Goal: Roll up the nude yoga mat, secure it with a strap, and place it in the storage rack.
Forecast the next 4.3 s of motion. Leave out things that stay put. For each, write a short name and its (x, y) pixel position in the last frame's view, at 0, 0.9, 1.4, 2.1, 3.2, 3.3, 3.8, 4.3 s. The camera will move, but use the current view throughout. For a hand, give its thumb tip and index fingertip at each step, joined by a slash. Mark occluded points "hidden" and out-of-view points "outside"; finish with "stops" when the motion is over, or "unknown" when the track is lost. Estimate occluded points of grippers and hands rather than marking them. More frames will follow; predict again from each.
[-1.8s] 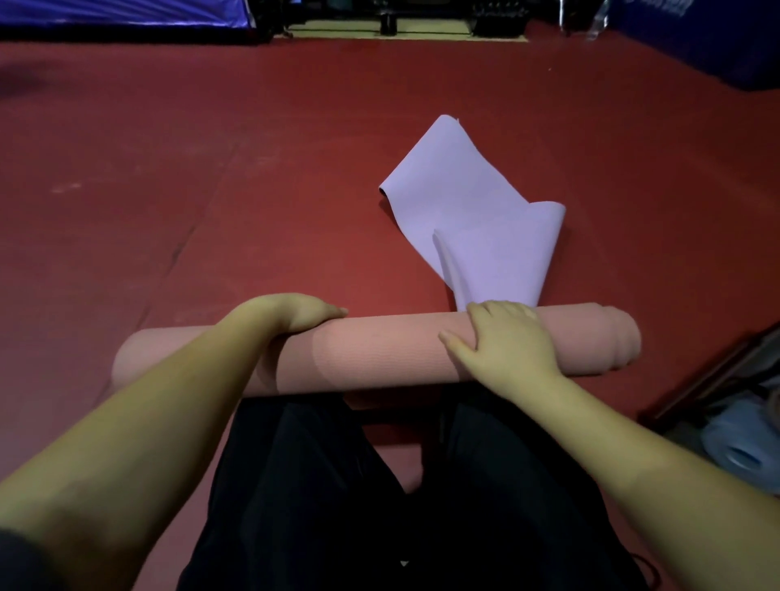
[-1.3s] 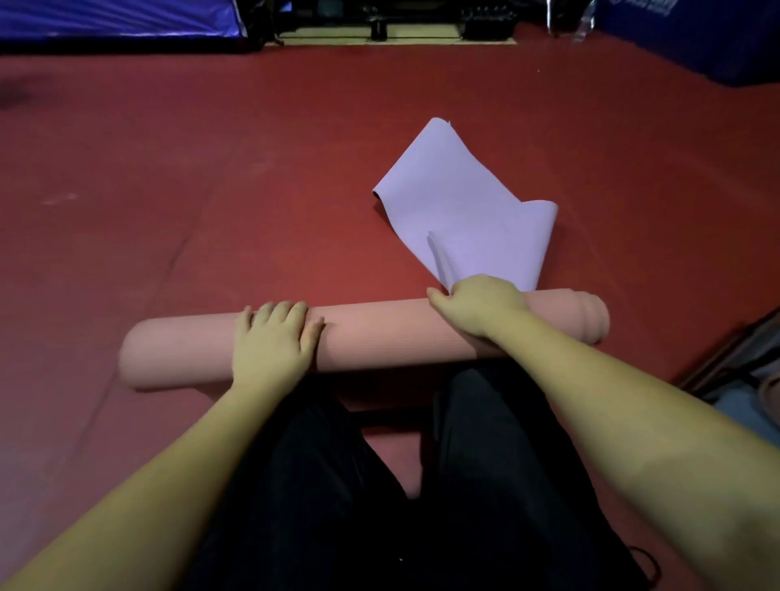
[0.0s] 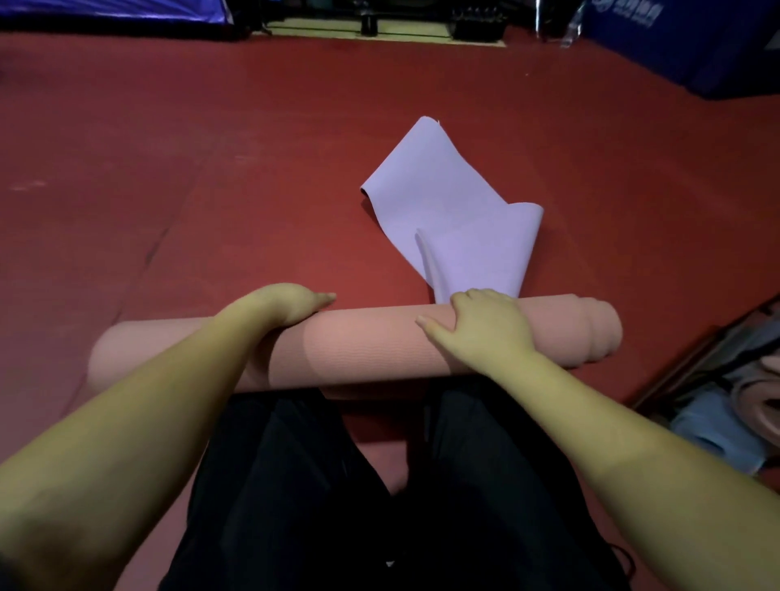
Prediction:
nude pink yoga mat: (360, 345) (368, 332) (370, 359) (370, 343) (366, 330) (371, 332) (374, 355) (371, 343)
left hand: (333, 294)/(311, 308) (300, 394)/(300, 314) (309, 402)/(323, 312) (339, 291)/(312, 311) (299, 387)/(303, 306) (302, 385)/(307, 302) (306, 413)/(321, 316) (306, 369)/(333, 316)
right hand: (423, 319)/(462, 317) (412, 285)/(448, 300) (428, 305)/(444, 318) (423, 313)/(453, 314) (414, 281)/(440, 296) (419, 280)/(445, 297) (422, 304)/(436, 305) (403, 312)/(437, 310)

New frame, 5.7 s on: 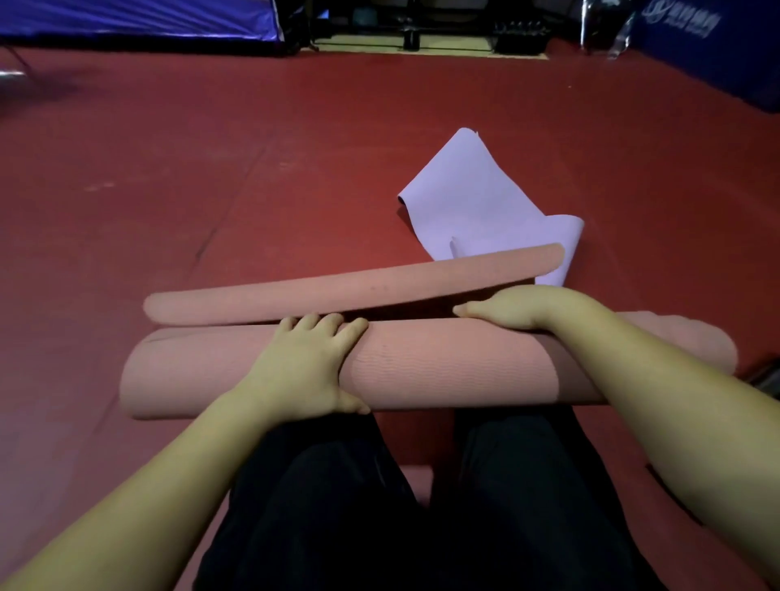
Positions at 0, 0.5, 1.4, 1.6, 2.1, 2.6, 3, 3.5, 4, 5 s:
nude pink yoga mat: (424, 359) (418, 344) (422, 328) (418, 333) (428, 349) (429, 343) (424, 333) (411, 326) (414, 325) (435, 185)
left hand: (368, 411)/(361, 319) (379, 307)/(364, 315) (353, 397)/(362, 312) (358, 390)/(367, 309) (367, 403)/(369, 316) (388, 371)/(374, 301) (381, 305)/(359, 286) (368, 266)/(345, 290) (349, 386)/(366, 386) (395, 236)/(421, 232)
right hand: (457, 304)/(474, 312) (454, 299)/(470, 316) (434, 279)/(464, 293) (445, 281)/(468, 294) (452, 290)/(465, 290) (424, 248)/(422, 251) (421, 255)/(426, 264) (403, 314)/(423, 297) (399, 289)/(419, 291) (502, 226)/(460, 241)

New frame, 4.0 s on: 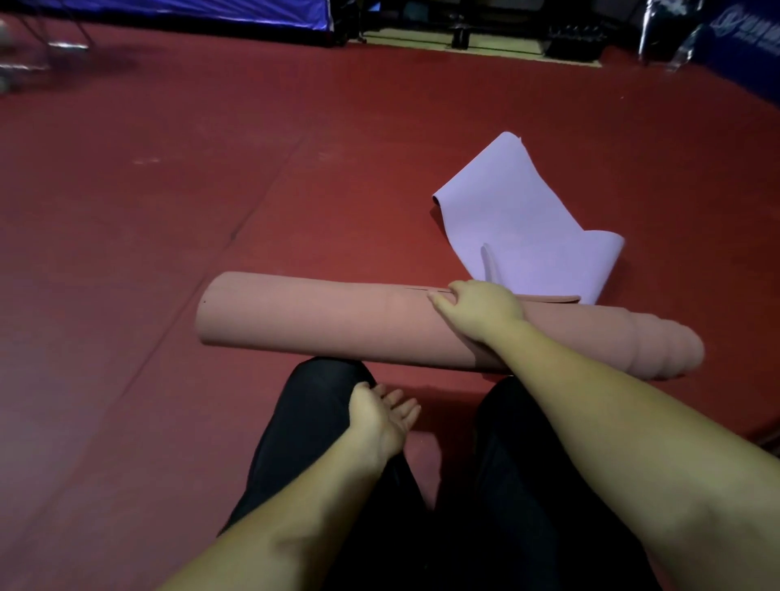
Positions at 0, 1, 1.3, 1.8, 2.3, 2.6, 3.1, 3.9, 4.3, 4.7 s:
nude pink yoga mat: (445, 329) (487, 190) (485, 294) (519, 285) (514, 312) (506, 329) (499, 336) (502, 336) (509, 335) (509, 336)
left hand: (374, 382)/(389, 385) (440, 238)/(468, 237) (445, 184)/(463, 199) (509, 133)/(504, 152) (523, 193)/(529, 189) (500, 225)/(507, 214) (482, 237)/(502, 247) (488, 239)/(504, 245) (489, 244)/(511, 242) (494, 233)/(505, 238)
right hand: (434, 291)/(453, 296) (552, 239)/(504, 249) (581, 203)/(520, 214) (589, 167)/(566, 173) (578, 216)/(541, 224) (564, 242)/(535, 247) (551, 264)/(527, 267) (565, 231)/(534, 244) (541, 221)/(519, 231) (560, 234)/(532, 244)

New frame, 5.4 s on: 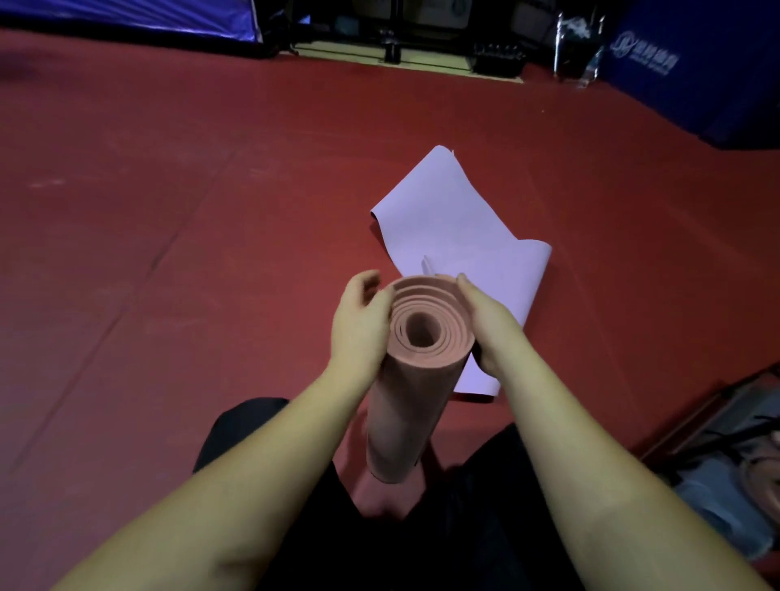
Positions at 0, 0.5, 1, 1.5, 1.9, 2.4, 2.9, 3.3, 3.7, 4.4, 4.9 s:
nude pink yoga mat: (411, 384) (409, 388) (414, 386) (455, 365) (553, 392) (643, 470) (587, 505) (574, 501) (591, 477) (529, 422) (487, 446)
black elastic strap: hidden hidden hidden hidden hidden hidden outside outside outside (643, 399) (583, 413)
left hand: (396, 291)/(389, 273) (386, 297)/(405, 293) (410, 302)/(416, 299) (484, 284)/(471, 277) (611, 355)/(594, 330) (703, 451)/(696, 438) (627, 500)/(625, 494) (621, 502)/(623, 498) (634, 479)/(631, 463) (547, 372)/(572, 345) (509, 386)/(526, 337)
right hand: (458, 277)/(431, 287) (457, 305)/(433, 313) (469, 304)/(441, 315) (497, 313)/(502, 310) (620, 368)/(615, 355) (688, 470)/(675, 458) outside outside outside (656, 367)/(658, 360) (523, 339)/(514, 337)

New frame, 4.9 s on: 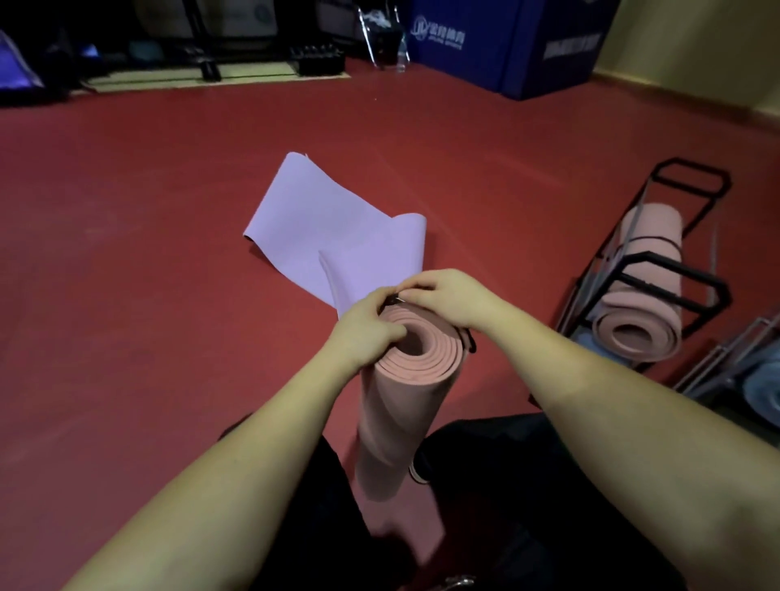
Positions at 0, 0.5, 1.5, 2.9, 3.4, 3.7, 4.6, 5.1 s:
nude pink yoga mat: (405, 392) (392, 370) (415, 361) (406, 350) (403, 334) (400, 334) (451, 274) (710, 209)
black elastic strap: (461, 331) (393, 300) (411, 342) (405, 384) (401, 375) (398, 388) (451, 200) (750, 72)
left hand: (402, 335)/(405, 292) (374, 297)/(372, 279) (378, 304)/(391, 302) (373, 329)/(378, 338) (373, 313)/(380, 327) (375, 356)/(385, 359) (446, 251)/(432, 271) (707, 174)/(628, 187)
right hand: (403, 294)/(396, 295) (409, 311)/(423, 333) (437, 366)/(442, 344) (442, 339)/(427, 351) (438, 325)/(421, 338) (424, 357)/(407, 373) (465, 261)/(458, 273) (741, 203)/(689, 220)

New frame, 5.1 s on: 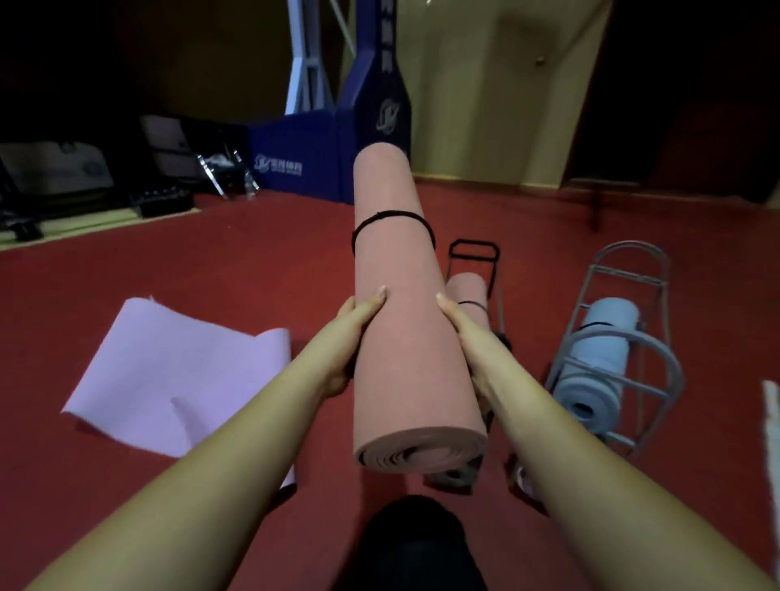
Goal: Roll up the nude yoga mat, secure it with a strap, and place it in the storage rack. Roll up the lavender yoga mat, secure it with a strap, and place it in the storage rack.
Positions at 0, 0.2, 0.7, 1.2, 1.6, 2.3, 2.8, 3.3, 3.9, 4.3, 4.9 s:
nude pink yoga mat: (406, 311) (518, 295) (677, 299) (659, 294) (639, 290) (634, 295) hidden hidden hidden hidden hidden
black elastic strap: (394, 216) (506, 198) (678, 229) (653, 247) (632, 256) hidden hidden hidden hidden hidden hidden
lavender yoga mat: (183, 384) (183, 384) (183, 384) (183, 384) (183, 384) (183, 384) (183, 384) (188, 399) (180, 400) (159, 386) (173, 390)
left hand: (390, 289)/(374, 295) (501, 263)/(470, 272) (688, 271)/(635, 273) (664, 273)/(635, 265) (611, 288)/(598, 280) (529, 323)/(530, 330) (194, 465)/(199, 473) (203, 495)/(196, 510) (193, 497)/(191, 497) (117, 466)/(124, 424) (101, 386)/(111, 386)
right hand: (432, 298)/(419, 311) (539, 279)/(517, 295) (697, 271)/(661, 298) (671, 269)/(651, 299) (669, 279)/(656, 290) (587, 336)/(578, 329) (254, 455)/(258, 468) (246, 509)/(253, 511) (198, 504)/(213, 486) (229, 466)/(208, 465) (254, 450)/(244, 458)

